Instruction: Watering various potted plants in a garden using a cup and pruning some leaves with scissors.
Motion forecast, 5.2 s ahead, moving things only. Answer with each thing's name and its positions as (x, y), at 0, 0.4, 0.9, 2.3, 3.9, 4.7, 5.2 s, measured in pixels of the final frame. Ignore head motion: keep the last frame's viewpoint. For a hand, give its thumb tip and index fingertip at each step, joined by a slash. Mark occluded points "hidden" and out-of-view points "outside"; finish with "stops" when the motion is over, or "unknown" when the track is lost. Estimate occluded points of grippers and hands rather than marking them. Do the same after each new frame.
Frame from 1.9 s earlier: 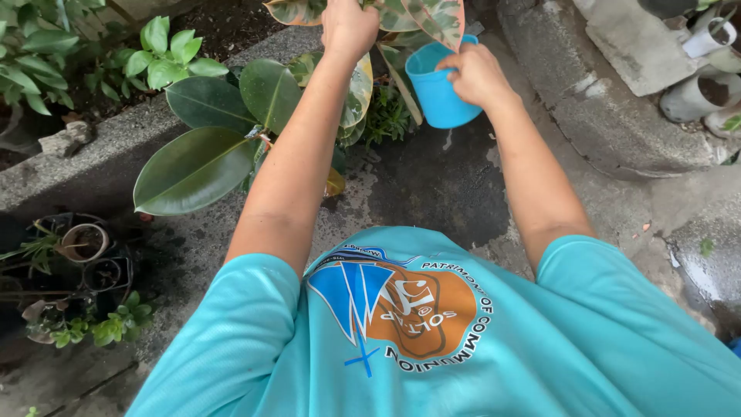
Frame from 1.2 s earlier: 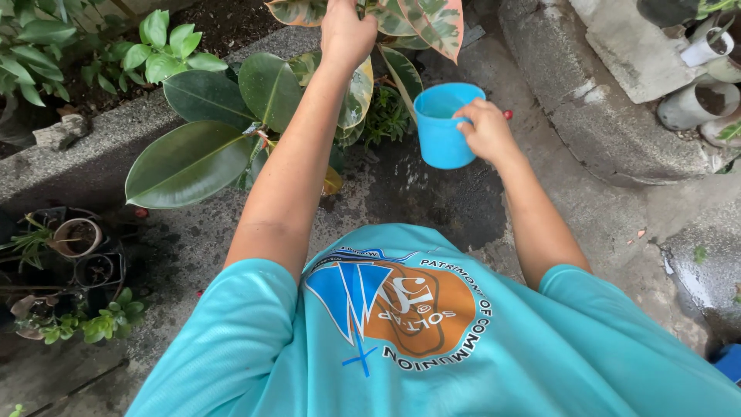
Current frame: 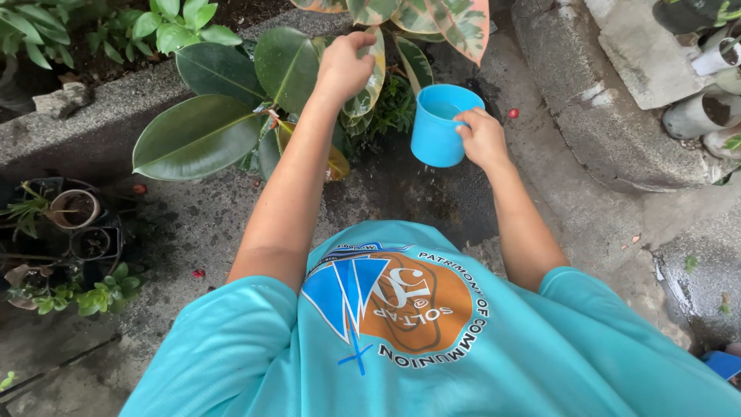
blue plastic cup: (445, 125) (435, 151) (381, 145) (343, 95) (488, 131) (477, 130) (431, 82)
left hand: (371, 56)/(371, 35) (250, 65)/(250, 51) (212, 108)/(213, 105) (153, 143)/(155, 130) (434, 25)/(441, 16) unknown
right hand: (457, 127)/(456, 118) (450, 152)/(447, 145) (399, 145)/(393, 136) (341, 71)/(325, 66) (508, 131)/(504, 119) (490, 119)/(476, 112) (445, 74)/(436, 66)

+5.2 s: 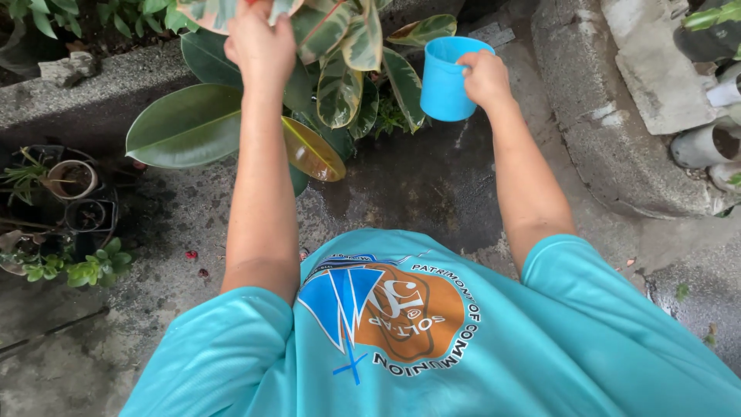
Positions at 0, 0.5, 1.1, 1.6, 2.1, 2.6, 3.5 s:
blue plastic cup: (453, 79) (456, 117) (467, 164) (459, 169) (444, 169) (443, 179) (513, 145)
left hand: (281, 16)/(272, 2) (402, 85)/(408, 56) (414, 116)/(426, 66) (416, 120)/(426, 67) (412, 112)/(422, 62) (381, 89)/(380, 54) (328, 24)/outside
right hand: (468, 71)/(459, 63) (474, 111)/(472, 100) (482, 165)/(480, 156) (471, 175)/(470, 167) (455, 175)/(452, 165) (460, 186)/(458, 177) (513, 143)/(517, 137)

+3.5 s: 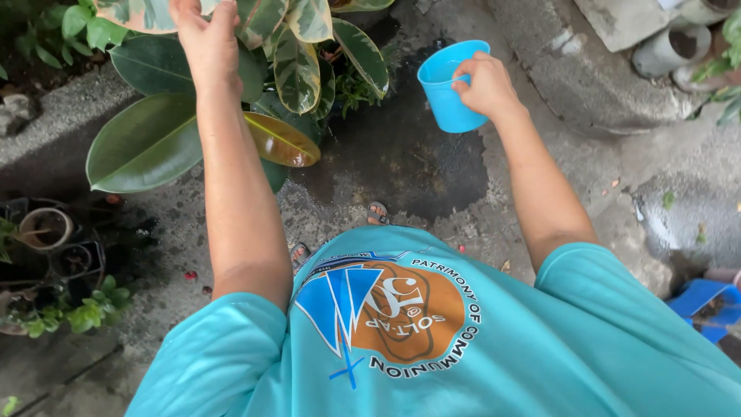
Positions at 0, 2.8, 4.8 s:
blue plastic cup: (455, 87) (401, 52) hidden
right hand: (455, 85)/(457, 78) (411, 52)/(410, 45) unknown

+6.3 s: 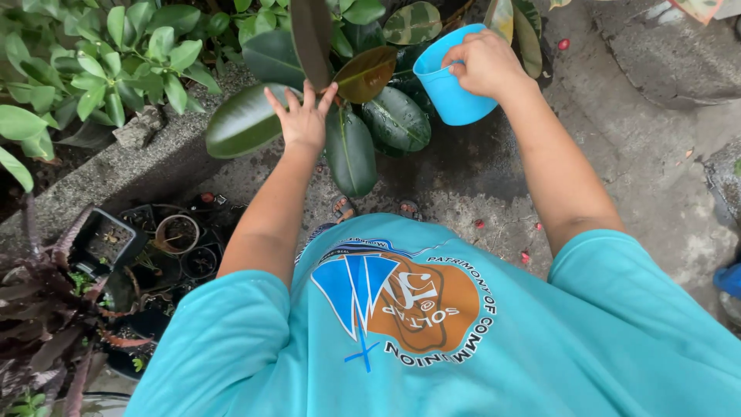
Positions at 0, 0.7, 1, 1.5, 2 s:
blue plastic cup: (456, 76) (438, 52) (485, 58) (526, 77) (502, 93)
left hand: (314, 118)/(333, 82) (324, 131)/(348, 98) (370, 118)/(398, 101) (398, 155)/(406, 130) (484, 128)/(465, 84)
right hand: (455, 69)/(447, 64) (448, 39)/(441, 31) (495, 44)/(493, 37) (546, 55)/(546, 45) (528, 80)/(530, 73)

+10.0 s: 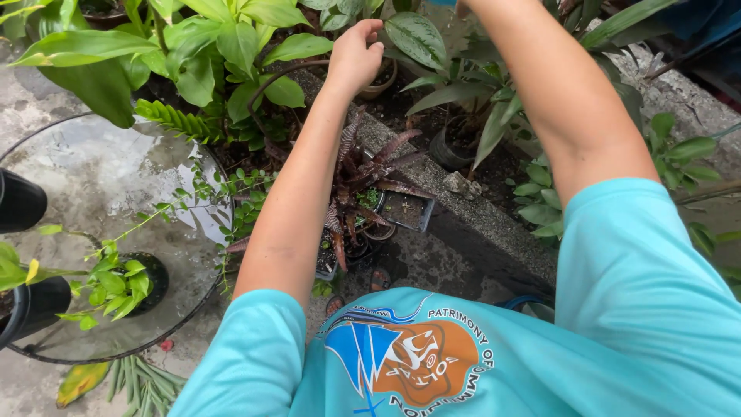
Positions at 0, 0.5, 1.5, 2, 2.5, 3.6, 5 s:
blue plastic cup: (442, 2) (475, 113) (551, 365) outside outside outside outside
left hand: (381, 44)/(378, 21) (383, 98)/(378, 81) (513, 360)/(510, 325) outside/(527, 400) outside/(421, 415) outside outside

